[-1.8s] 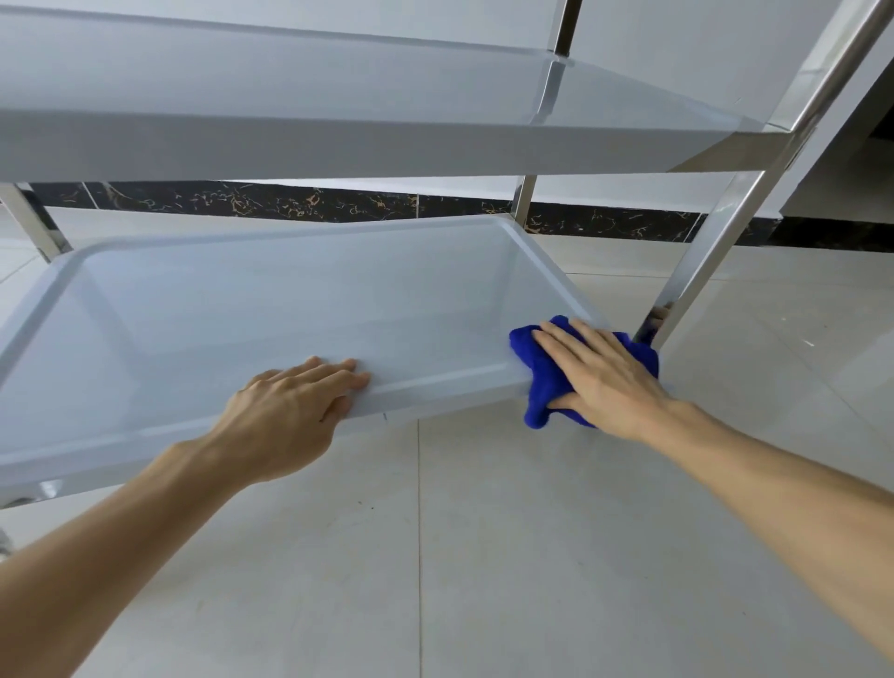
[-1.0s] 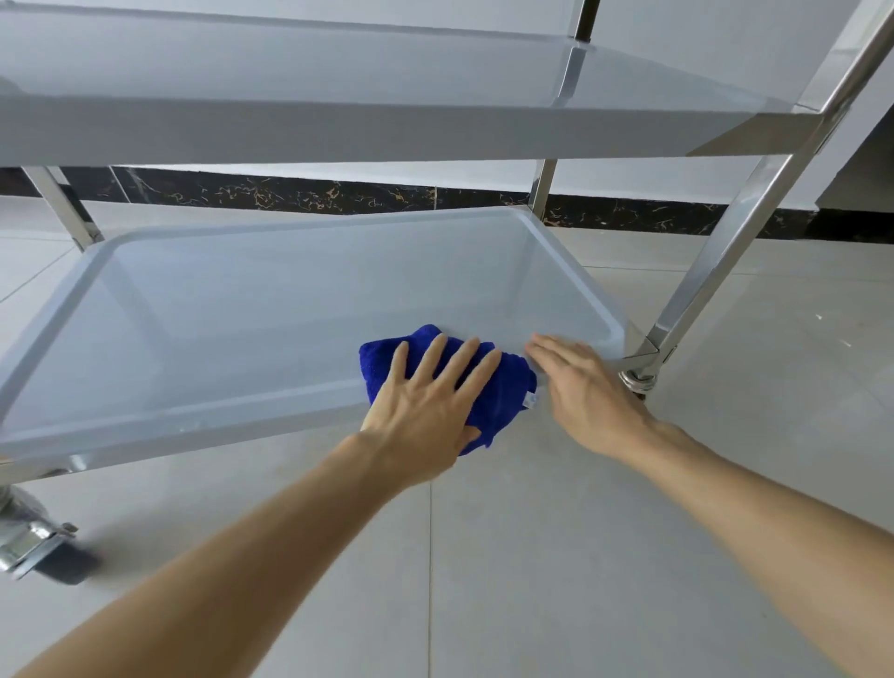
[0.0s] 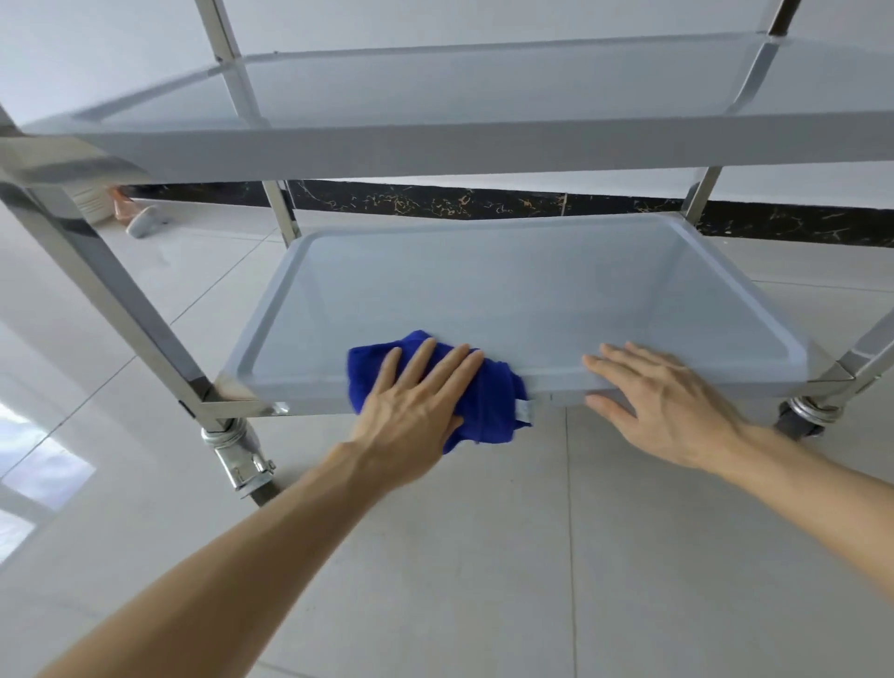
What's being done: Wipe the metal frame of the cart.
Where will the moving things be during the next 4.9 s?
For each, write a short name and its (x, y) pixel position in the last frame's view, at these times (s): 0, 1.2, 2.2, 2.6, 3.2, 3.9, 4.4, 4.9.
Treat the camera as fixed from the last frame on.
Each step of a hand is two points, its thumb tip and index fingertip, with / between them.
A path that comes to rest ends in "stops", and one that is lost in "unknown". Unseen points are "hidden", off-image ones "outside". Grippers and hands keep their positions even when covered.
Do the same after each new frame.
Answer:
blue towel: (440, 390) (334, 394) hidden hidden (422, 260) stops
three-tier metal cart: (503, 147) (503, 147) (503, 147) (503, 147) (503, 147) (581, 32) outside outside
left hand: (459, 413)/(472, 351) (319, 394)/(326, 368) unknown
right hand: (597, 403)/(599, 362) (577, 394)/(581, 353) unknown

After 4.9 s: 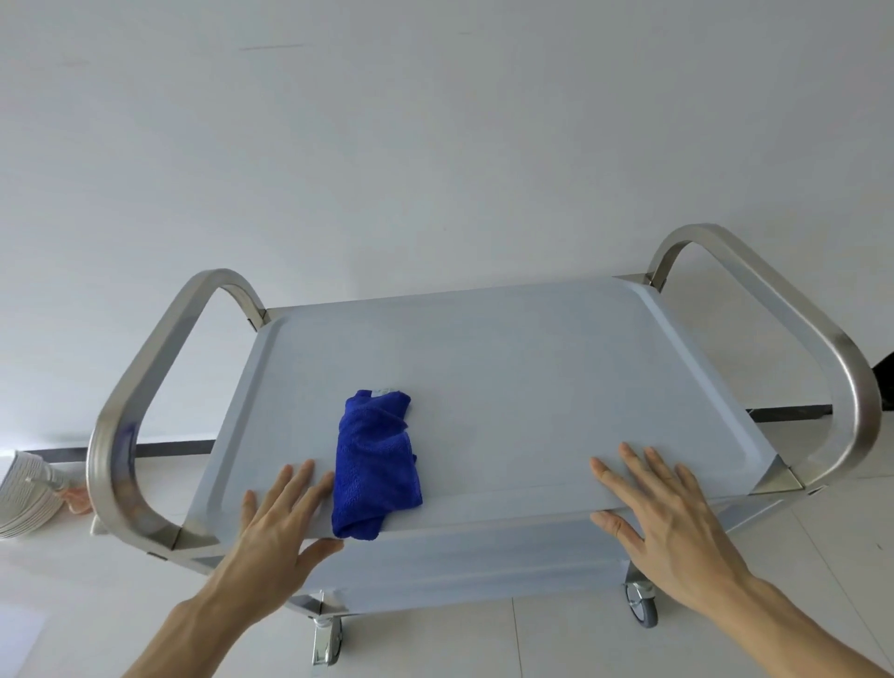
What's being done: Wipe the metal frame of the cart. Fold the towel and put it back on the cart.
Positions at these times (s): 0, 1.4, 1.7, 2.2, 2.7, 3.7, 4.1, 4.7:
blue towel: (374, 463) (360, 398) (363, 364) (324, 303) (351, 221) (141, 166) (87, 136) (153, 299)
three-tier metal cart: (478, 440) (469, 379) stops
left hand: (344, 531)/(325, 465) (352, 405)/(339, 414) (347, 343)/(364, 355) (329, 268)/(355, 305) (294, 194)/(320, 230) (150, 211)/(186, 209) (12, 253)/outside (79, 276)/(78, 288)
right hand: (598, 495)/(609, 489) (551, 440)/(558, 409) (404, 409)/(404, 338) (347, 287)/(339, 271) (377, 143)/(382, 169) (145, 59)/(134, 61) (141, 10)/(113, 6) (265, 236)/(259, 246)

